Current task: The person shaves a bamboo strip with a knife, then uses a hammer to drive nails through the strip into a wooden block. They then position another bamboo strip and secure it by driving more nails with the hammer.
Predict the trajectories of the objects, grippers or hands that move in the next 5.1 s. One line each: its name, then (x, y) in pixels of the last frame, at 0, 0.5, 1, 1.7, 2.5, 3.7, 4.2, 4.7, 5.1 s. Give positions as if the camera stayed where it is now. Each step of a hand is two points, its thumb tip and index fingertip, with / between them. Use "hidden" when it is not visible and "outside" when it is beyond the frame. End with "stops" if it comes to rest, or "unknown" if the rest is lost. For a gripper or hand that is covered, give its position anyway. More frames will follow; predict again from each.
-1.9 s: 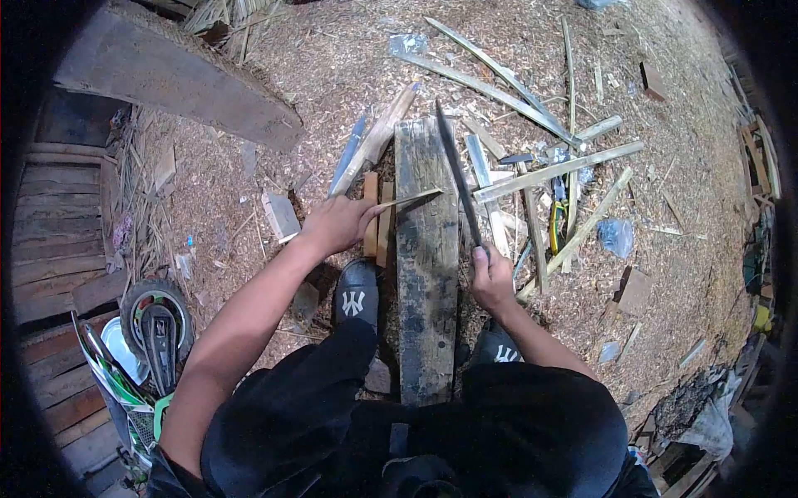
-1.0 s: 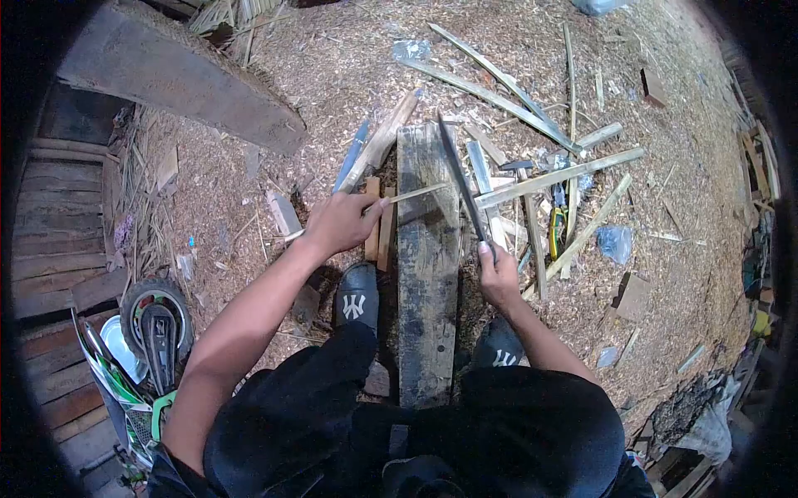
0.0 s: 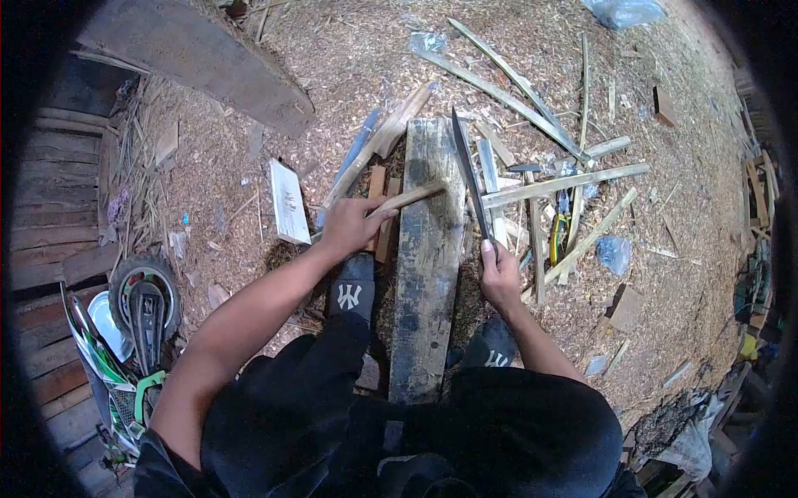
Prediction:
long dark machete: (474, 190) (457, 186) (451, 185) (486, 150) (470, 164) (448, 190) (462, 173) (490, 157) (484, 155)
left hand: (396, 214)/(385, 202) (390, 205)/(385, 205) (390, 205)/(371, 225) stops
right hand: (484, 242)/(486, 260) (471, 236)/(478, 252) (464, 229)/(469, 236) (480, 229)/(481, 233) (473, 226)/(473, 238) (466, 240)/(470, 247) (471, 232)/(475, 232) (485, 232)/(478, 233) (480, 234)/(477, 239)

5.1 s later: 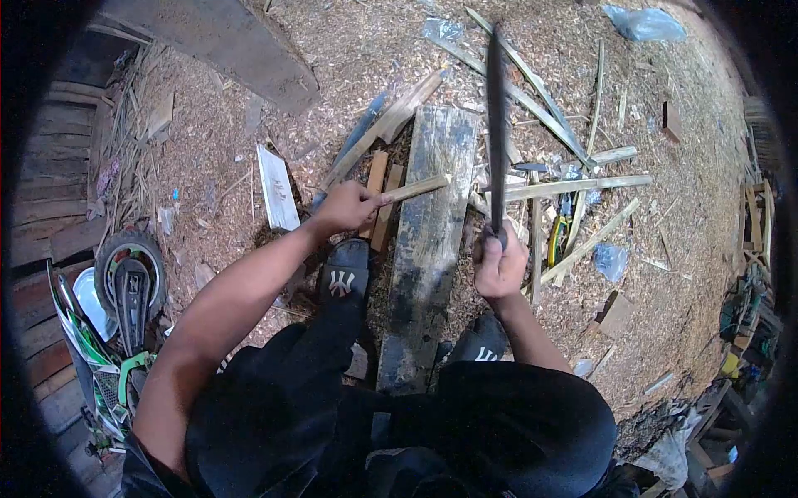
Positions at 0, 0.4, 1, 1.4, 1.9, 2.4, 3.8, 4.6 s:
long dark machete: (497, 152) (493, 149) (449, 183) (448, 182) (468, 167) (492, 163) (495, 165) (476, 183)
right hand: (486, 233)/(481, 236) (488, 232)/(482, 234) (465, 235)/(474, 235) (467, 235)/(469, 244) (476, 229)/(472, 237) (469, 236)/(470, 238) (479, 239)/(476, 236) (475, 246)/(476, 250)

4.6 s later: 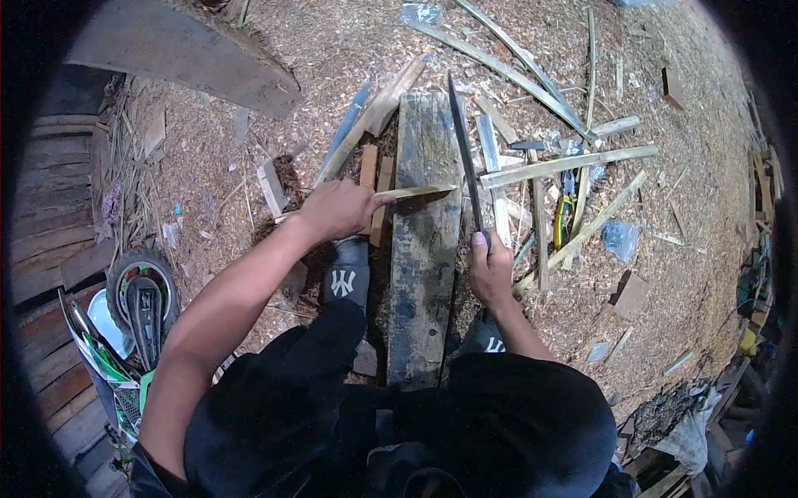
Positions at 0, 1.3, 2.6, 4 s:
long dark machete: (469, 168) (472, 156) (467, 150) (493, 154)
short bamboo strip: (380, 197) (394, 161) stops
white wooden block: (272, 189) (286, 157) (290, 164) (288, 165)
left hand: (384, 198)/(367, 202) (396, 163)/(383, 165) stops
right hand: (473, 234)/(475, 238) (475, 203)/(477, 221) (473, 206)/(478, 220) (488, 211)/(479, 224)

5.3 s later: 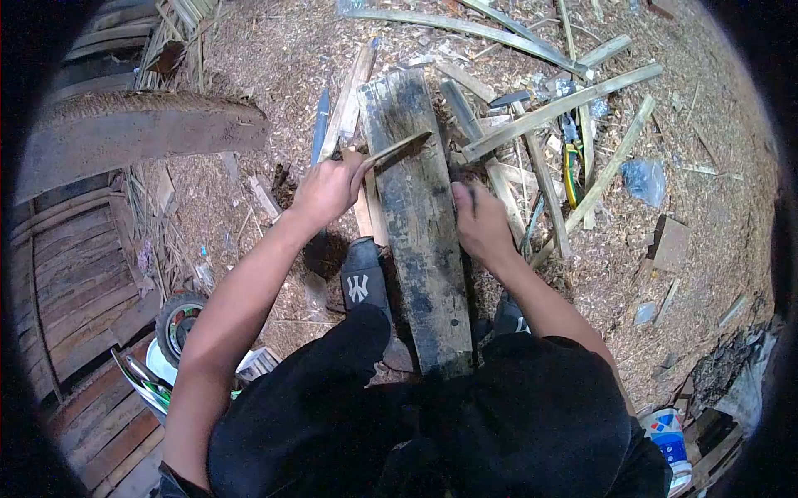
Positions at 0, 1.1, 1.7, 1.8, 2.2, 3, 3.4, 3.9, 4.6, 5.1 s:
long dark machete: (444, 139) (458, 126) (436, 137) (454, 121) (428, 133) (436, 139) (445, 138) (437, 125) (432, 141) (443, 117)
short bamboo strip: (365, 163) (364, 164) (364, 163) (364, 164) (364, 164) (367, 167) (373, 196) stops
white wooden block: (264, 198) (265, 199) (263, 199) (265, 198) (265, 199) (267, 208) (279, 242) (271, 235) stops
left hand: (363, 165)/(354, 165) (363, 166)/(353, 167) (363, 165)/(354, 165) (366, 167)/(350, 168) (363, 165)/(354, 166) (366, 169)/(361, 172) (386, 200)/(373, 200) stops
right hand: (457, 182)/(465, 197) (466, 186)/(468, 199) (458, 186)/(471, 201) (460, 186)/(470, 202) (450, 187)/(464, 203) (458, 186)/(469, 207) (470, 194)/(475, 211) (455, 187)/(471, 193) (464, 191)/(479, 197) (462, 192)/(478, 198)

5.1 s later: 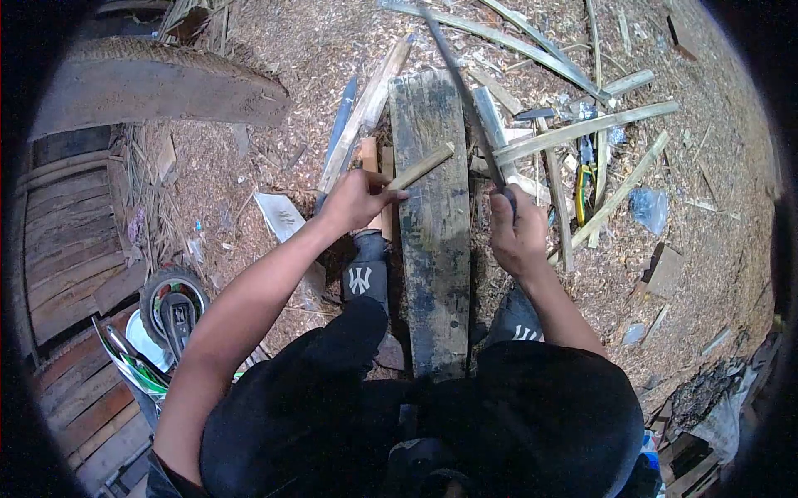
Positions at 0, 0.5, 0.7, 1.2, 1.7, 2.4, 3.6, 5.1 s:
long dark machete: (476, 122) (472, 164) (463, 146) (468, 126) (448, 146) (449, 148) (459, 139) (462, 150)
short bamboo strip: (393, 187) (393, 188) (392, 188) (391, 188) (388, 189) (389, 189) (388, 172) (389, 172)
white wooden block: (281, 217) (281, 217) (282, 217) (281, 217) (279, 217) (279, 218) (280, 184) (282, 186)
left hand: (403, 197)/(387, 189) (403, 197)/(391, 192) (402, 195)/(390, 191) (401, 197)/(391, 197) (402, 197)/(390, 193) (401, 196)/(388, 194) (389, 174)/(376, 176) (386, 175)/(374, 175)
right hand: (486, 197)/(497, 204) (476, 204)/(487, 206) (478, 198)/(488, 205) (480, 202)/(493, 203) (477, 201)/(492, 211) (472, 202)/(489, 204) (479, 188)/(485, 206) (480, 198)/(483, 211)

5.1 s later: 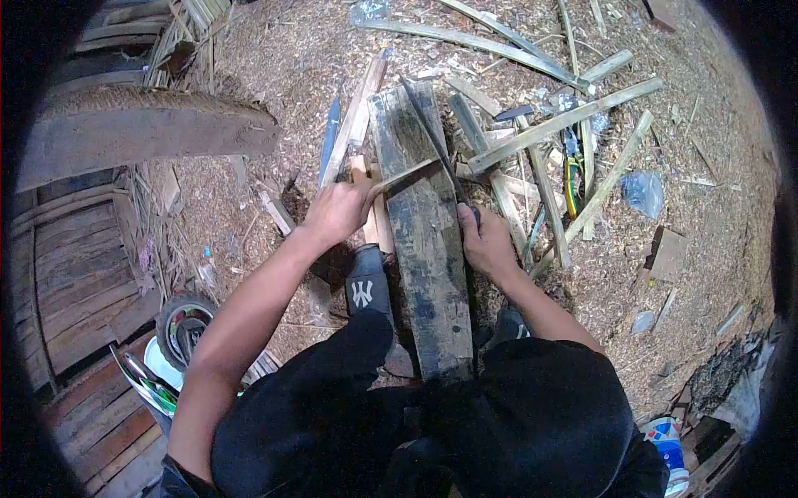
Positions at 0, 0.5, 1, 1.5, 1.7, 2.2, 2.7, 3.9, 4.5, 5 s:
long dark machete: (444, 158) (460, 140) (451, 147) (446, 159) (483, 157) (504, 146) (501, 139) stops
short bamboo strip: (377, 188) (376, 188) (377, 188) (377, 190) (382, 199) (378, 215) (376, 215) (411, 116) (420, 109) (411, 121)
white wooden block: (277, 212) (278, 210) (278, 210) (278, 217) (280, 228) (280, 249) (273, 250) (371, 208) (380, 217) (357, 192)
left hand: (373, 191)/(363, 193) (371, 192)/(360, 194) (373, 192)/(363, 194) (379, 191)/(368, 197) (386, 199)/(378, 204) (391, 212)/(374, 218) (388, 213)/(378, 212) (367, 197)/(362, 169) (376, 235)/(355, 205) (350, 199)/(329, 189)
right hand: (465, 204)/(471, 216) (469, 207)/(473, 221) (469, 205)/(476, 224) (468, 207)/(477, 228) (494, 205)/(500, 203) (473, 204)/(469, 187) (429, 177)/(433, 162) (379, 27)/(394, 25) (427, 25)/(427, 36) (441, 105)/(419, 94)

